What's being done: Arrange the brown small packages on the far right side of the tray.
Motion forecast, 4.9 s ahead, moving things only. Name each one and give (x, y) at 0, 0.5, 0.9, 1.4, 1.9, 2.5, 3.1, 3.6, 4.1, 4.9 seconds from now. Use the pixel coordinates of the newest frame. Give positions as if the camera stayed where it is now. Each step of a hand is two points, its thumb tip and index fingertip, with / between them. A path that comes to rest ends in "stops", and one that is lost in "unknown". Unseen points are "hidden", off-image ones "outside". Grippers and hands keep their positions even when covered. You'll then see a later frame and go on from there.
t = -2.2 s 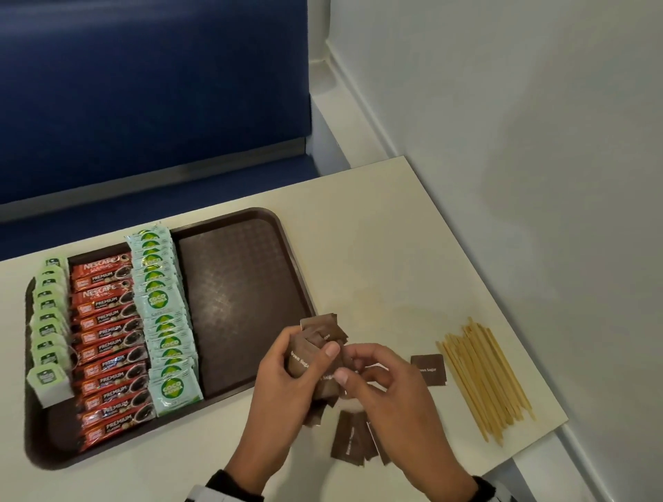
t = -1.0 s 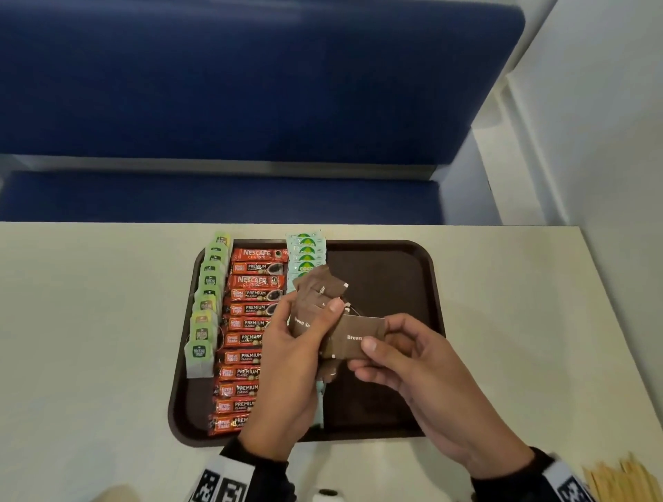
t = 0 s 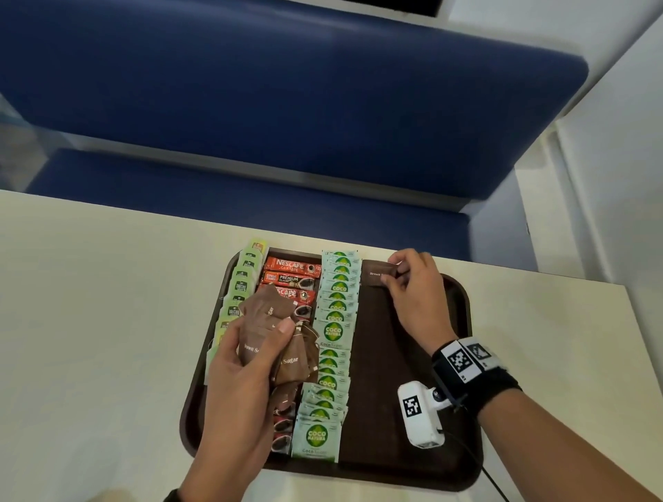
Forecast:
bunch of brown sugar packets: (278, 336) (292, 328) (324, 322) (311, 324) (300, 326) (303, 322) (321, 317) (308, 324) (303, 328) (317, 325)
brown sugar packet: hidden hidden (351, 347) (404, 292) (383, 279) stops
brown sugar packet: hidden hidden hidden hidden hidden hidden (349, 338) (404, 294) (381, 288) (381, 287)
left hand: (285, 325)/(275, 304) (303, 316)/(291, 294) (344, 316)/(334, 300) (321, 312)/(314, 295) (309, 314)/(303, 297) (313, 310)/(304, 293) (339, 306)/(332, 293) (317, 310)/(309, 293) (309, 313)/(302, 295) (325, 307)/(319, 295)
right hand: (385, 277)/(389, 264) (374, 282)/(385, 276) (351, 350)/(364, 340) (411, 295)/(414, 282) (385, 285)/(398, 277) (381, 283)/(403, 271) (343, 348)/(356, 339) (414, 299)/(409, 291) (389, 292)/(397, 286) (381, 296)/(392, 289)

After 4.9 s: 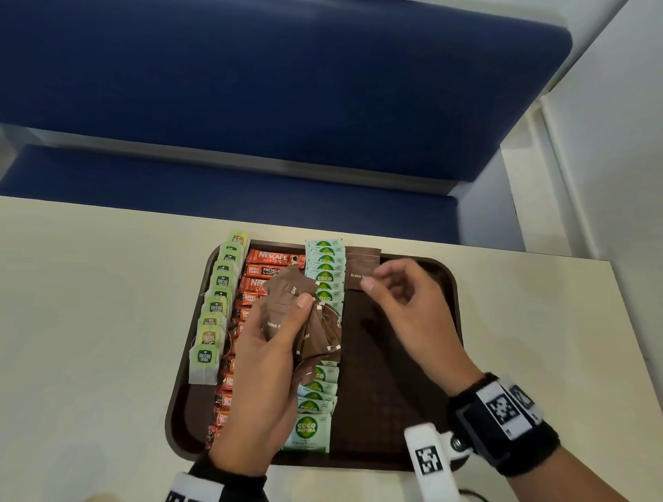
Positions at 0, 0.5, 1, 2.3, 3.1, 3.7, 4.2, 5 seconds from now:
bunch of brown sugar packets: (299, 318) (304, 313) (297, 319) (299, 301) (310, 306) (298, 330) (303, 350) (298, 339)
brown sugar packet: hidden (348, 329) (374, 288) (366, 291) stops
brown sugar packet: hidden hidden hidden hidden hidden (382, 314) (372, 308) (362, 298)
left hand: (306, 299)/(301, 286) (322, 304)/(316, 293) (302, 304)/(295, 289) (310, 288)/(298, 274) (323, 297)/(310, 281) (306, 322)/(309, 307) (313, 346)/(314, 328) (307, 334)/(306, 317)
right hand: (365, 285)/(377, 277) (357, 329)/(363, 327) (382, 289)/(380, 282) (344, 328)/(346, 326) (335, 388)/(323, 367) (403, 320)/(398, 305) (383, 311)/(384, 303) (363, 296)/(389, 285)

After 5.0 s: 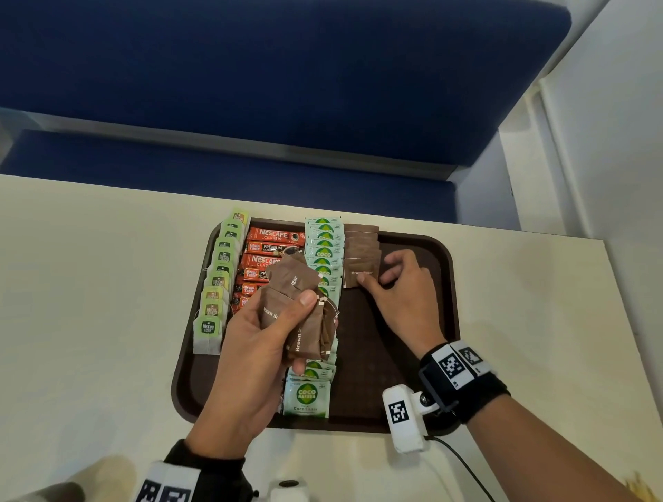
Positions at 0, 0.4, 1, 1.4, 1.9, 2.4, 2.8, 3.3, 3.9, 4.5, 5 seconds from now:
bunch of brown sugar packets: (298, 305) (301, 307) (300, 304) (304, 291) (304, 293) (318, 300) (327, 309) (304, 307) (308, 306) (314, 298) (301, 293)
brown sugar packet: hidden hidden hidden (340, 302) (350, 301) (371, 307) (364, 292) (368, 284) (361, 281) (363, 273) (363, 273)
brown sugar packet: hidden hidden hidden hidden hidden hidden hidden hidden hidden (328, 316) (339, 308)
left hand: (307, 300)/(306, 286) (310, 301)/(308, 288) (309, 296)/(306, 282) (323, 287)/(316, 276) (325, 295)/(310, 275) (340, 303)/(325, 274) (347, 312)/(340, 291) (321, 308)/(313, 292) (326, 305)/(316, 287) (332, 289)/(330, 276) (322, 286)/(313, 269)
right hand: (361, 272)/(387, 260) (365, 270)/(385, 261) (365, 268)/(383, 263) (329, 321)/(342, 304) (355, 308)/(357, 292) (365, 299)/(376, 251) (371, 288)/(367, 282) (380, 282)/(378, 271) (371, 274)/(386, 262) (337, 316)/(350, 306) (351, 302)/(347, 292)

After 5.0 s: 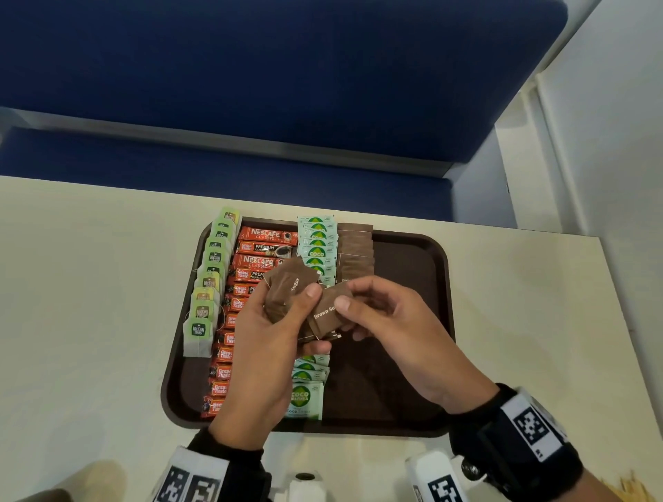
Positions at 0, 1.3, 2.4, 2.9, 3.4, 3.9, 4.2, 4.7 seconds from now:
bunch of brown sugar packets: (292, 295) (281, 298) (292, 303) (293, 303) (281, 302) (275, 303) (274, 303) (289, 300)
brown sugar packet: (330, 309) (354, 291) hidden hidden hidden hidden hidden hidden
brown sugar packet: hidden hidden (346, 294) (343, 312) (361, 291) (356, 301) (356, 301) (349, 297)
left hand: (313, 287)/(304, 270) (291, 286)/(281, 270) (311, 297)/(297, 272) (315, 299)/(300, 272) (301, 296)/(286, 275) (293, 298)/(278, 275) (294, 297)/(279, 275) (308, 295)/(296, 274)
right hand: (343, 303)/(339, 293) (360, 288)/(377, 280) (351, 295)/(357, 287) (354, 308)/(349, 305) (381, 290)/(374, 290) (369, 298)/(372, 297) (367, 297)/(382, 288) (316, 318)/(341, 292)

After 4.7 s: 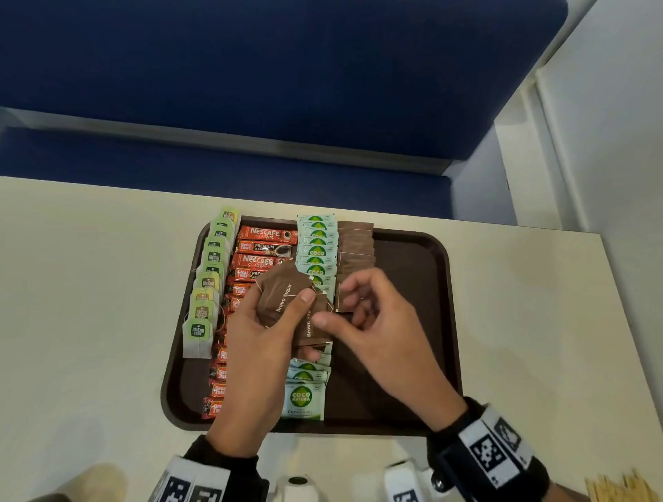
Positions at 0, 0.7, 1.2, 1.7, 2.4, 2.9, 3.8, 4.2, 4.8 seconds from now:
bunch of brown sugar packets: (290, 300) (284, 307) (284, 309) (285, 311) (300, 305) (284, 317) (284, 315) (304, 323) (309, 323)
brown sugar packet: hidden (377, 309) (362, 314) (353, 307) (351, 306) (349, 304) hidden hidden hidden
brown sugar packet: hidden hidden hidden hidden (331, 326) (365, 326) (356, 317) hidden hidden
left hand: (309, 294)/(296, 273) (302, 303)/(287, 276) (300, 305)/(285, 278) (300, 304)/(284, 278) (322, 303)/(312, 284) (299, 311)/(286, 287) (299, 307)/(286, 285) (326, 320)/(312, 293) (320, 313)/(320, 294)
right hand: (318, 318)/(342, 291) (375, 308)/(382, 302) (361, 320)/(373, 309) (355, 313)/(376, 293) (322, 334)/(337, 294) (369, 326)/(374, 323) (357, 327)/(379, 300) (326, 323)/(343, 286) (352, 315)/(351, 302)

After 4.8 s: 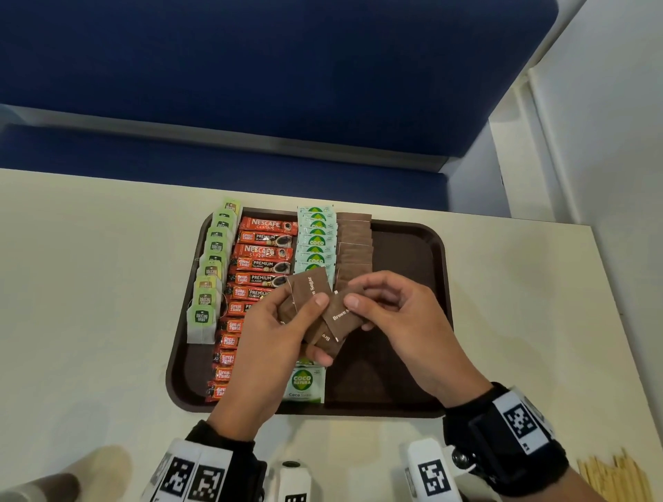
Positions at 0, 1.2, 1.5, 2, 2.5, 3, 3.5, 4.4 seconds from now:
bunch of brown sugar packets: (310, 306) (287, 301) (300, 308) (309, 327) (289, 319) (289, 320) (301, 318) (300, 322)
brown sugar packet: (344, 314) (351, 321) (354, 325) (354, 325) (354, 325) hidden hidden hidden
brown sugar packet: hidden hidden hidden (342, 308) (376, 306) (354, 330) (344, 330) (344, 330)
left hand: (320, 296)/(320, 279) (291, 288)/(292, 278) (306, 294)/(305, 282) (330, 312)/(322, 308) (302, 301)/(296, 299) (303, 302)/(296, 300) (300, 296)/(306, 296) (300, 310)/(310, 293)
right hand: (351, 298)/(350, 286) (359, 318)/(373, 307) (354, 305)/(371, 290) (357, 298)/(357, 290) (390, 308)/(384, 306) (368, 330)/(374, 329) (340, 329)/(356, 313) (370, 304)/(356, 294)

